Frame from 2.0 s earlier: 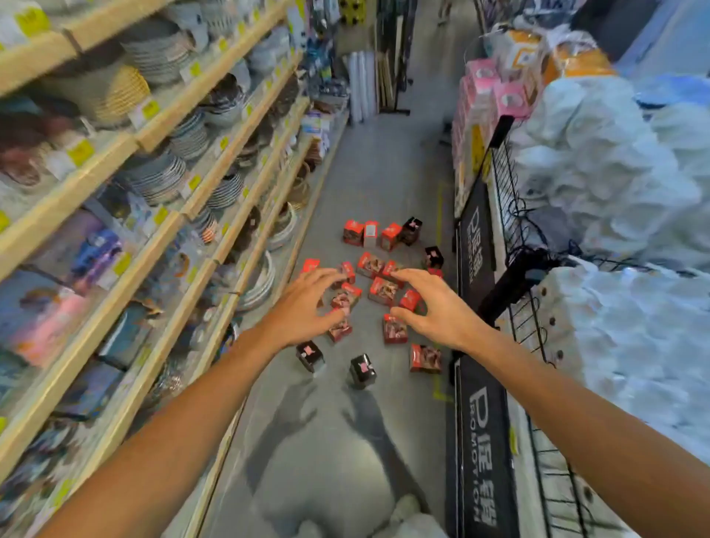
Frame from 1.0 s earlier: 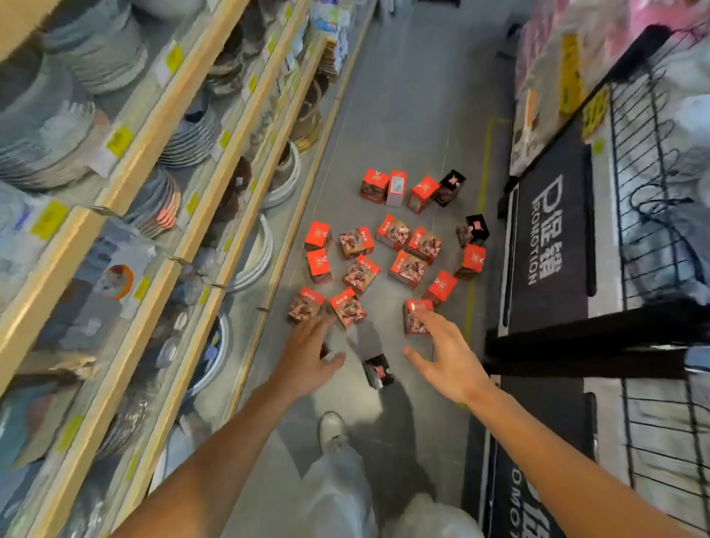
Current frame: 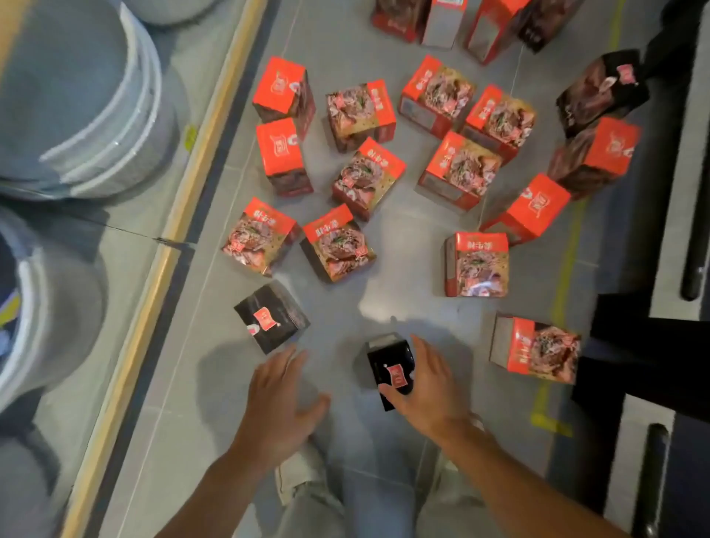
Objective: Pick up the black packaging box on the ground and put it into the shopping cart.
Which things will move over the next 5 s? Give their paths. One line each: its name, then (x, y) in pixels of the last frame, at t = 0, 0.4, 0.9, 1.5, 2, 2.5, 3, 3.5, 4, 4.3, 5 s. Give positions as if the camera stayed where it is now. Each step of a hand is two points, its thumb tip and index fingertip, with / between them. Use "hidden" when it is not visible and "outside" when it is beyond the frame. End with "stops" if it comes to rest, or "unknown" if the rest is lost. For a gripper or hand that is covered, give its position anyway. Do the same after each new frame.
black packaging box: (390, 369) (386, 360) (371, 316) (369, 293) hidden hidden hidden hidden hidden hidden hidden
black packaging box: (271, 316) (271, 316) (272, 314) (265, 302) hidden hidden hidden hidden hidden hidden hidden
left hand: (329, 392)/(308, 356) (302, 390)/(288, 351) (294, 300)/(221, 302) (285, 302)/(239, 286) unknown
right hand: (380, 385)/(414, 336) (374, 390)/(399, 347) (370, 352)/(380, 291) (369, 333)/(379, 262) unknown

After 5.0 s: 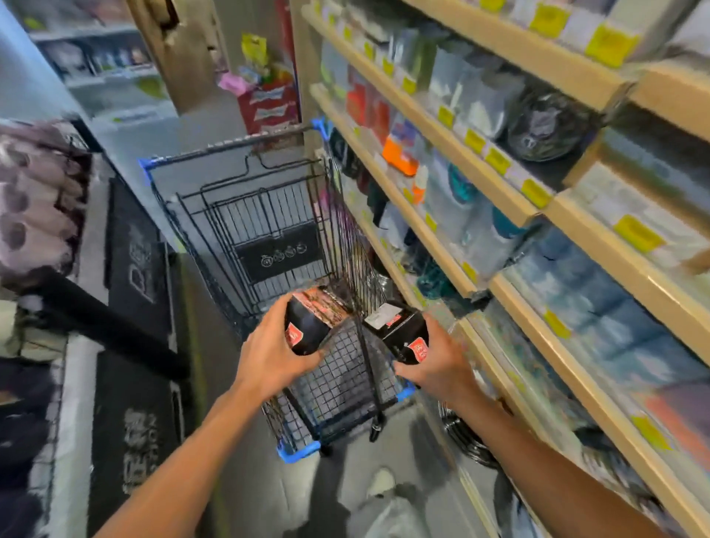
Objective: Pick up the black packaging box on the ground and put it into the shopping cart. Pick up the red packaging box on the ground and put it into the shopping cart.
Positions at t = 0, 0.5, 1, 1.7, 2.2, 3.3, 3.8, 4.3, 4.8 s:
black packaging box: (398, 331) (372, 351) (378, 370) (384, 370) (405, 372) (405, 372) (405, 372) hidden hidden
black packaging box: (315, 319) (305, 306) (312, 324) (324, 350) (369, 379) (384, 391) (384, 391) hidden hidden
left hand: (329, 355)/(302, 297) (314, 338)/(294, 302) (322, 352)/(303, 320) (339, 370)/(315, 352) (376, 375)/(349, 385) (379, 306)/(388, 275) (601, 521)/(600, 455) unknown
right hand: (394, 365)/(415, 317) (355, 361)/(376, 336) (360, 380)/(380, 359) (369, 376)/(392, 338) (388, 353)/(401, 327) (414, 322)/(434, 300) outside unknown

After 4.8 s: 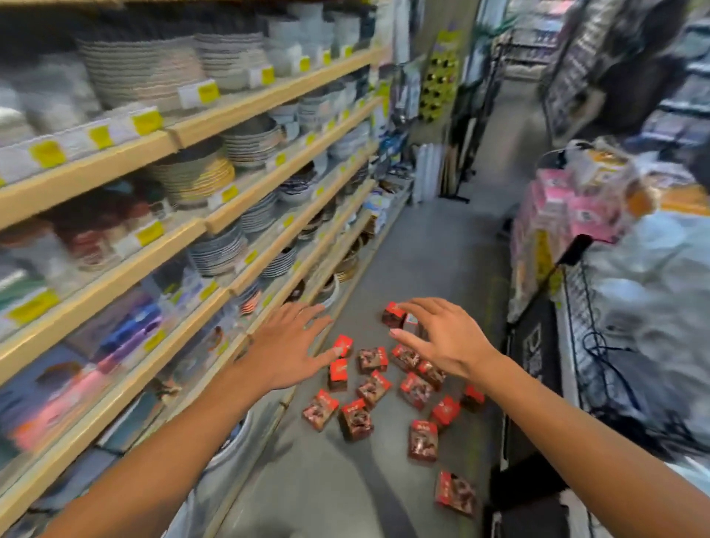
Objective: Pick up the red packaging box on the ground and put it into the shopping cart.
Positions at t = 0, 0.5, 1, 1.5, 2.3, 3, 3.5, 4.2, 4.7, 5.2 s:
red packaging box: (445, 412) (445, 412) (445, 412) (445, 412) (453, 411) (467, 433) (463, 407) (481, 298) (483, 237) (456, 220)
red packaging box: (423, 440) (423, 440) (423, 440) (423, 440) (423, 440) (427, 438) (421, 419) (432, 285) (423, 221) (388, 207)
left hand: (341, 346)/(334, 314) (384, 326)/(386, 312) (429, 356)/(427, 347) (408, 414)/(408, 411) (414, 424)/(409, 418) (437, 444)/(420, 442) (425, 427)/(409, 413) (433, 296)/(421, 272) (419, 237)/(410, 202) (392, 225)/(368, 189)
right hand: (392, 331)/(401, 313) (445, 332)/(464, 320) (482, 355)/(496, 359) (444, 404)/(463, 407) (445, 405)/(469, 407) (457, 430)/(485, 428) (454, 406)/(478, 401) (472, 305)/(497, 286) (469, 246)/(503, 223) (448, 240)/(468, 203)

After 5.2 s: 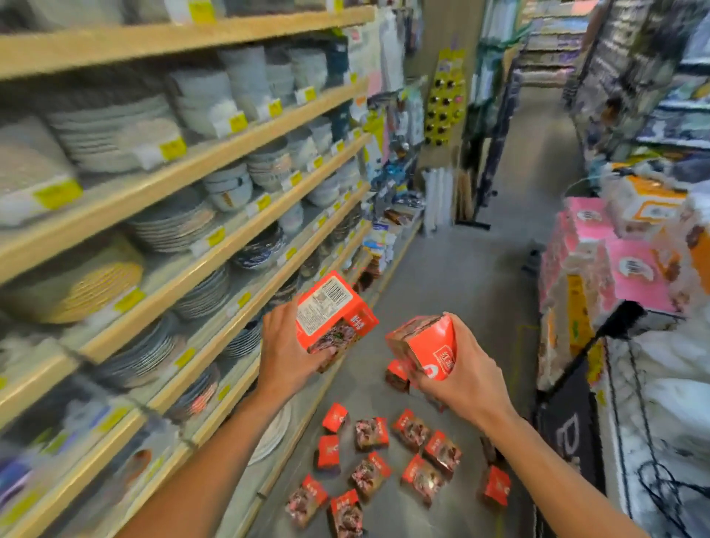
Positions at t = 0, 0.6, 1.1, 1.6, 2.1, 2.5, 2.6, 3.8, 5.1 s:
red packaging box: (425, 346) (108, 511) outside hidden hidden hidden hidden hidden hidden
red packaging box: (334, 317) outside hidden hidden hidden hidden hidden hidden hidden
left hand: (336, 348)/(302, 296) outside unknown
right hand: (413, 379)/(445, 316) outside/(94, 469) unknown

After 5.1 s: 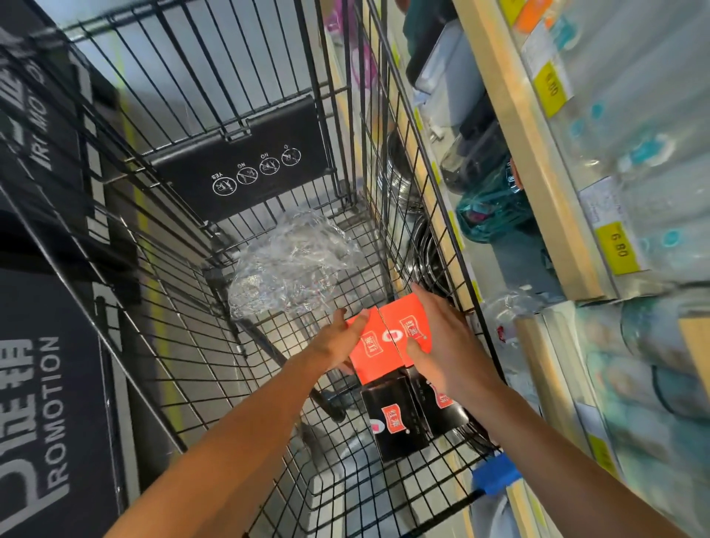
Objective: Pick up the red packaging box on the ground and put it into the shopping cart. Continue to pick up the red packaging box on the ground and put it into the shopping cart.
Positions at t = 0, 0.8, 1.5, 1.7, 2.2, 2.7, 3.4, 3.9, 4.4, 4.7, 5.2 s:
red packaging box: (407, 325) (421, 342) stops
red packaging box: (372, 347) (382, 359) stops
left hand: (372, 312)/(348, 308) (290, 319)/(297, 225) unknown
right hand: (407, 337)/(419, 279) (409, 338)/(448, 236) unknown

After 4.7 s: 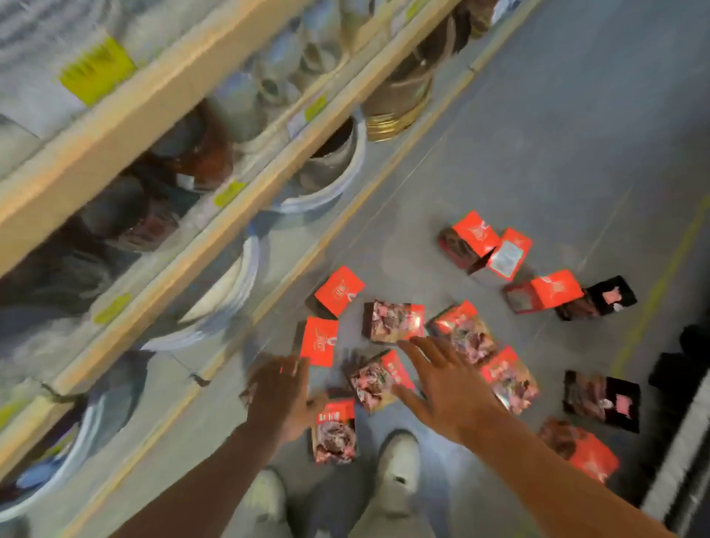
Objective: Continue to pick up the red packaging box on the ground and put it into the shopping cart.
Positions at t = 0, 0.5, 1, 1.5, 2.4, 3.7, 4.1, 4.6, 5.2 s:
red packaging box: (318, 342) (322, 334) (300, 339) (293, 333) (215, 297) hidden hidden hidden hidden
red packaging box: (338, 291) (338, 291) (338, 291) (332, 297) (437, 287) hidden hidden hidden hidden
left hand: (323, 401)/(301, 378) (344, 346)/(298, 326) (324, 348)/(288, 338) (310, 351)/(283, 325) (266, 382)/(188, 258) unknown
right hand: (393, 382)/(397, 342) (388, 371)/(389, 341) (361, 330)/(353, 286) (345, 296)/(326, 269) (407, 375)/(473, 238) unknown

